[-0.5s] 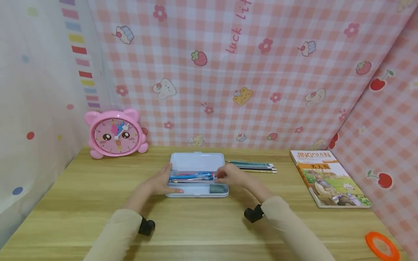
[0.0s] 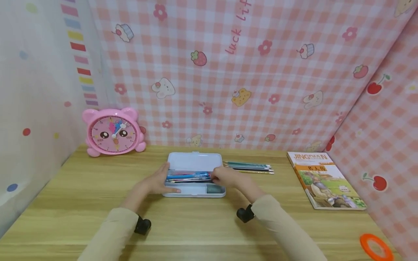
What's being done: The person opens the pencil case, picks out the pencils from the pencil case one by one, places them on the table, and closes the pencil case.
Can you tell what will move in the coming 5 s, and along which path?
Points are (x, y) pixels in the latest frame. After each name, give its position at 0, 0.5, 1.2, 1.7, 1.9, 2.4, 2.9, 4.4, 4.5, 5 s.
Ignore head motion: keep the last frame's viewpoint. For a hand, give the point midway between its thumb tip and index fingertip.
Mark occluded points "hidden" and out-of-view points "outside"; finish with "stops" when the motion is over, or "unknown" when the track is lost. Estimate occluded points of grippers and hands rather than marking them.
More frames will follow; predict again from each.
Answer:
black pencil: (191, 180) (197, 173) (219, 166) (247, 168) (249, 171) (250, 174) stops
red pencil: hidden (194, 182) (194, 182) (194, 182) (194, 182) (194, 182) (194, 182) (193, 179) (194, 175) (217, 163)
right hand: (212, 181) (212, 174) (233, 167) (257, 169) (262, 171) (261, 173) (255, 171) (212, 176) (212, 174) (234, 164)

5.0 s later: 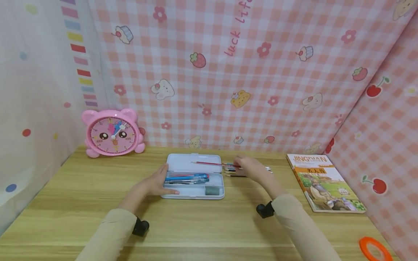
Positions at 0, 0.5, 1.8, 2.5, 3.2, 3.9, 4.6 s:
red pencil: (216, 165) (240, 167) (248, 179) stops
right hand: (233, 166) (255, 172) (261, 178) (237, 165) (218, 159) (218, 153) (219, 151)

